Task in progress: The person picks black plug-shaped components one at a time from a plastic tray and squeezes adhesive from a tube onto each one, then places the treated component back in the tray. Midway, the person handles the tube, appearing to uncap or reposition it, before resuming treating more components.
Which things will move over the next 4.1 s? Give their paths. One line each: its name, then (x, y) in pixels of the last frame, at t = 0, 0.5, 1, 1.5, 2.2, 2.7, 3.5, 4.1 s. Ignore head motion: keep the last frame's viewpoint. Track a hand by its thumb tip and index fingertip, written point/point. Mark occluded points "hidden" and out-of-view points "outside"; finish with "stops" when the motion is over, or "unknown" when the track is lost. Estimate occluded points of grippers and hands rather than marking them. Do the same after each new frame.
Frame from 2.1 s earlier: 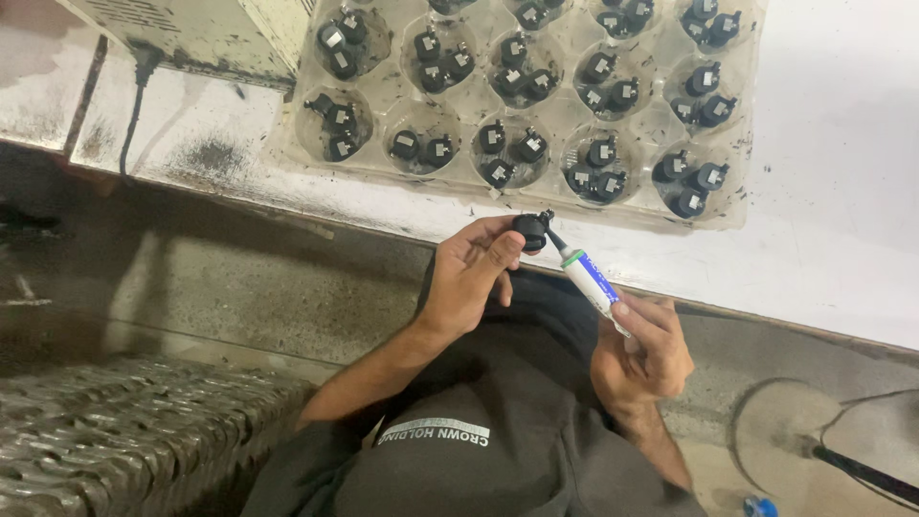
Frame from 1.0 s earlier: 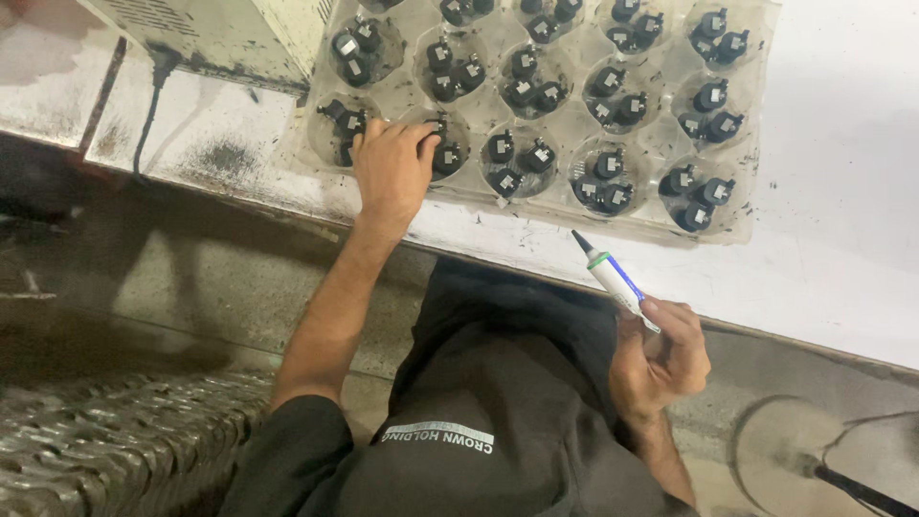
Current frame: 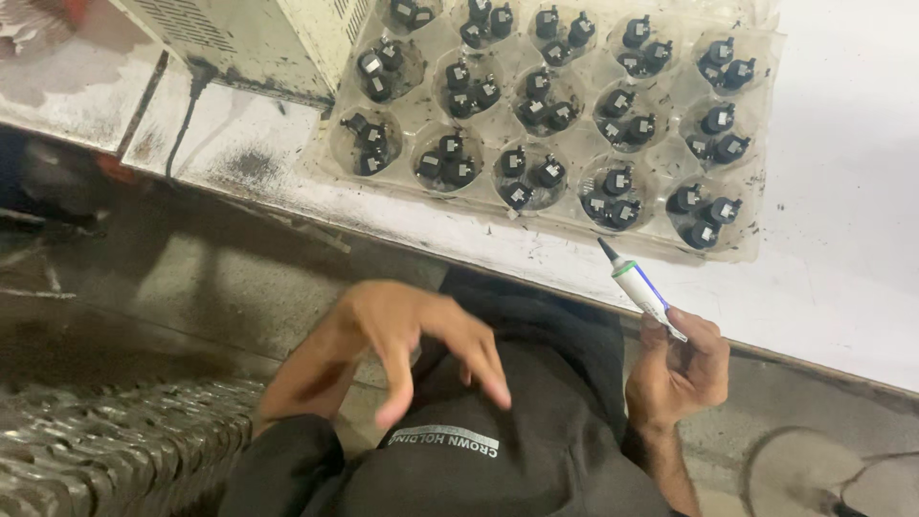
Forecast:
white and blue adhesive tube: (640, 289) (627, 289) (627, 292) (634, 291) (654, 283) (660, 285) (620, 300) (604, 298)
black plug-shaped component: (429, 165) (429, 165) (429, 165) (429, 161) (429, 158) (450, 170) (536, 219) (552, 232)
left hand: (383, 411)/(490, 384) (556, 368)/(558, 339) (607, 428)/(603, 441) (446, 158)/(434, 127) (440, 166)/(427, 140) (440, 192)/(444, 157) (518, 238)/(530, 200) (533, 250)/(547, 213)
right hand: (656, 321)/(673, 314) (644, 321)/(663, 314) (649, 324)/(662, 315) (653, 321)/(671, 314) (674, 311)/(687, 298) (683, 305)/(702, 282) (637, 333)/(654, 331) (619, 326)/(635, 325)

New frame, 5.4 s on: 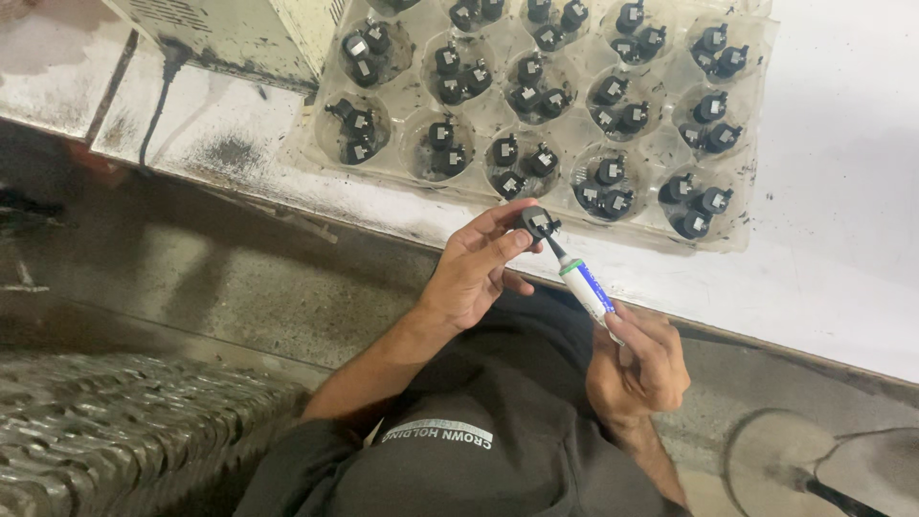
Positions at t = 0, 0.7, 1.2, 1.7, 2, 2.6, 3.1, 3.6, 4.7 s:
white and blue adhesive tube: (587, 289) (603, 291) (599, 287) (597, 288) (598, 286) (597, 288) (602, 296) (604, 290) (646, 281)
black plug-shaped component: (537, 221) (542, 234) (546, 240) (546, 242) (547, 240) (546, 242) (548, 244) (532, 226) (437, 170)
left hand: (518, 238)/(531, 204) (523, 236)/(532, 235) (530, 242)/(535, 241) (531, 246)/(536, 242) (532, 246)/(537, 241) (532, 246)/(537, 244) (529, 243)/(537, 250) (507, 226)/(519, 231) (347, 112)/(347, 104)
right hand: (602, 318)/(616, 316) (613, 319)/(625, 321) (610, 314)/(620, 316) (609, 316)/(619, 317) (610, 316)/(621, 317) (607, 317)/(620, 318) (614, 322)/(628, 325) (617, 317)/(625, 315) (665, 308)/(674, 302)

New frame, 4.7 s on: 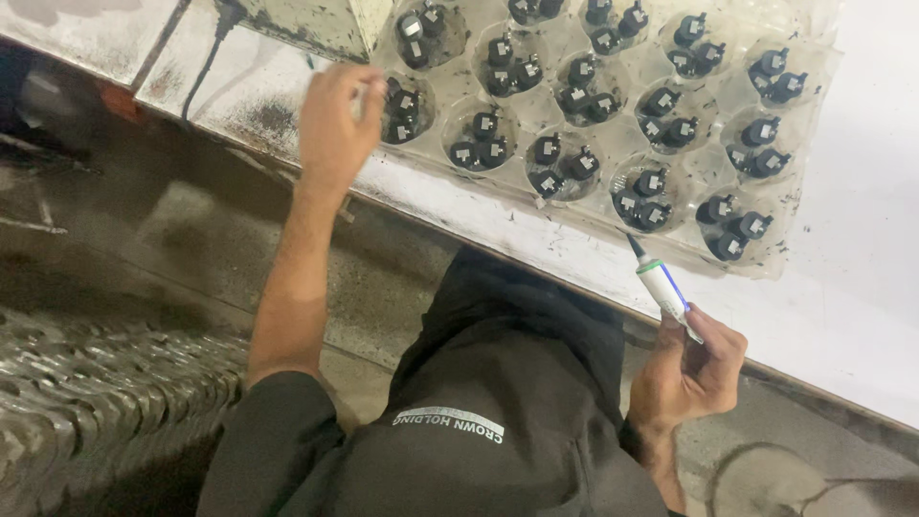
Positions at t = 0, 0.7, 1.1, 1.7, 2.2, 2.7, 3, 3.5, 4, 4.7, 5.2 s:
white and blue adhesive tube: (663, 290) (660, 289) (665, 289) (632, 307) (612, 296) (596, 280) (590, 275) (567, 261) (570, 269) (571, 277) (572, 251)
small clear nozzle cap: (310, 62) hidden hidden (558, 240) (566, 249) (552, 235) (545, 232) (540, 226) (549, 241) (550, 258) (550, 224)
left hand: (383, 85)/(384, 77) (315, 29)/(295, 23) (301, 56)/(292, 39) (534, 242)/(545, 229) (546, 252)/(556, 247) (558, 248)/(576, 245) (556, 247)/(573, 245) (568, 277)/(570, 235) (572, 286)/(575, 245) (577, 294)/(583, 263) (580, 270)/(576, 231)
right hand: (680, 319)/(690, 314) (672, 324)/(688, 315) (676, 321)/(693, 315) (652, 339)/(667, 335) (631, 324)/(644, 318) (610, 305)/(623, 291) (603, 296)/(608, 282) (584, 289)/(587, 275) (591, 290)/(592, 275) (600, 287)/(596, 281) (600, 277)/(600, 270)

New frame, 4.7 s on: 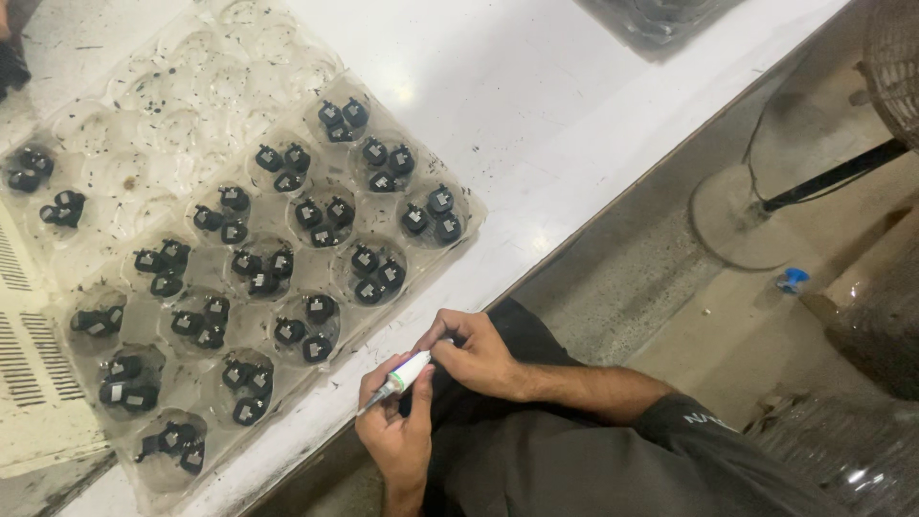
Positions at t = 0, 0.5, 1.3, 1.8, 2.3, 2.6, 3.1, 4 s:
white and blue adhesive tube: (408, 372) (380, 367) (387, 362) (390, 362) (395, 347) (403, 359) (408, 350) (414, 370)
small clear nozzle cap: (365, 406) (332, 399) (330, 360) (338, 348) (353, 307) (385, 341) (385, 314) (393, 344)
left hand: (425, 376)/(401, 357) (399, 371)/(366, 353) (401, 377)/(357, 338) (407, 377)/(387, 348) (415, 384)/(398, 374) (411, 391)/(402, 388) (415, 392)/(407, 394) (423, 408)/(410, 405)
right hand: (432, 348)/(425, 348) (416, 355)/(413, 347) (422, 364)/(413, 355) (426, 369)/(419, 360) (429, 356)/(418, 353) (430, 362)/(418, 355) (435, 366)/(425, 361) (439, 375)/(432, 370)

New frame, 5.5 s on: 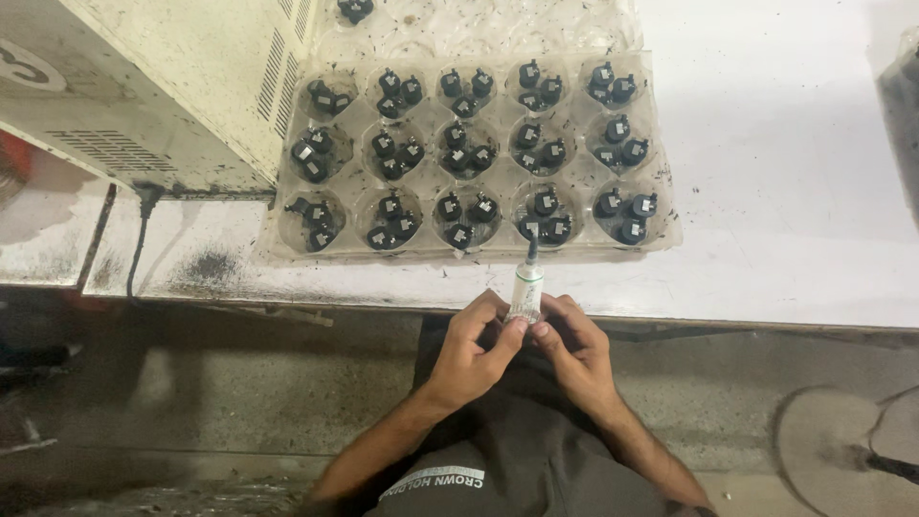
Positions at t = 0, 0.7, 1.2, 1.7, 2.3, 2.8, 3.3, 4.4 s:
white and blue adhesive tube: (527, 292) (528, 297) (526, 306) (527, 306) (528, 307) (528, 305) (532, 300) (497, 301)
small clear nozzle cap: (534, 238) (537, 242) (527, 267) (524, 255) (523, 260) (518, 252) (528, 248) (473, 246)
left hand: (522, 324)/(516, 324) (524, 331)/(514, 332) (530, 333)/(519, 325) (531, 338)/(526, 333) (521, 341)/(518, 334) (528, 339)/(520, 336) (532, 332)/(518, 325) (499, 304)/(497, 296)
right hand: (540, 330)/(534, 302) (539, 338)/(536, 325) (544, 335)/(542, 325) (541, 342)/(538, 326) (540, 331)/(544, 325) (542, 329)/(544, 325) (546, 327)/(546, 323) (529, 356)/(505, 338)

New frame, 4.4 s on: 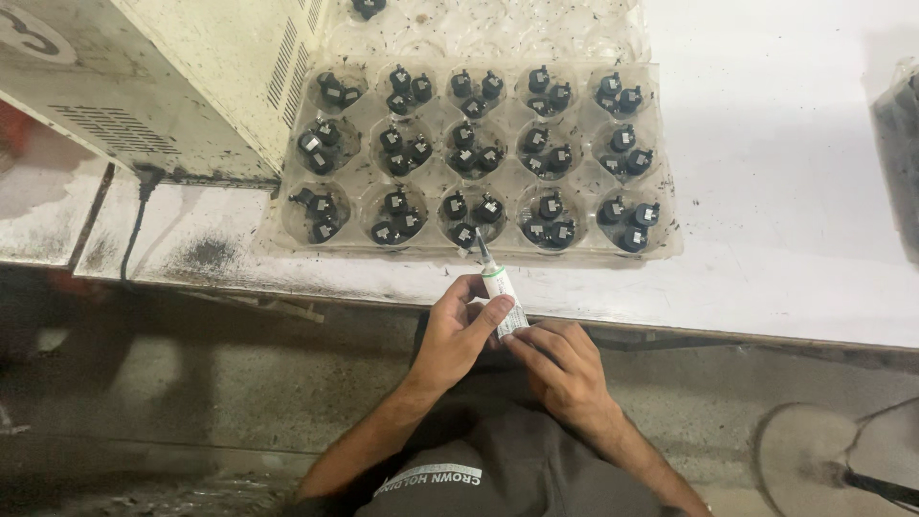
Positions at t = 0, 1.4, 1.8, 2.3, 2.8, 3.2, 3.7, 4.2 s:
white and blue adhesive tube: (503, 299) (531, 296) (534, 294) (531, 292) (551, 279) (549, 293) (548, 295) (549, 310)
small clear nozzle cap: (481, 243) (540, 253) (541, 256) (524, 235) (560, 229) (556, 261) (558, 267) (566, 302)
left hand: (504, 302)/(502, 294) (534, 317)/(522, 300) (537, 315)/(524, 292) (534, 306)/(531, 281) (540, 321)/(534, 301) (537, 321)/(532, 305) (536, 322)/(527, 312) (532, 324)/(535, 308)
right hand: (532, 356)/(510, 336) (547, 355)/(526, 330) (546, 348)/(537, 324) (544, 331)/(541, 310) (558, 313)/(555, 297) (554, 315)/(553, 308) (552, 318)/(550, 304) (555, 321)/(553, 316)

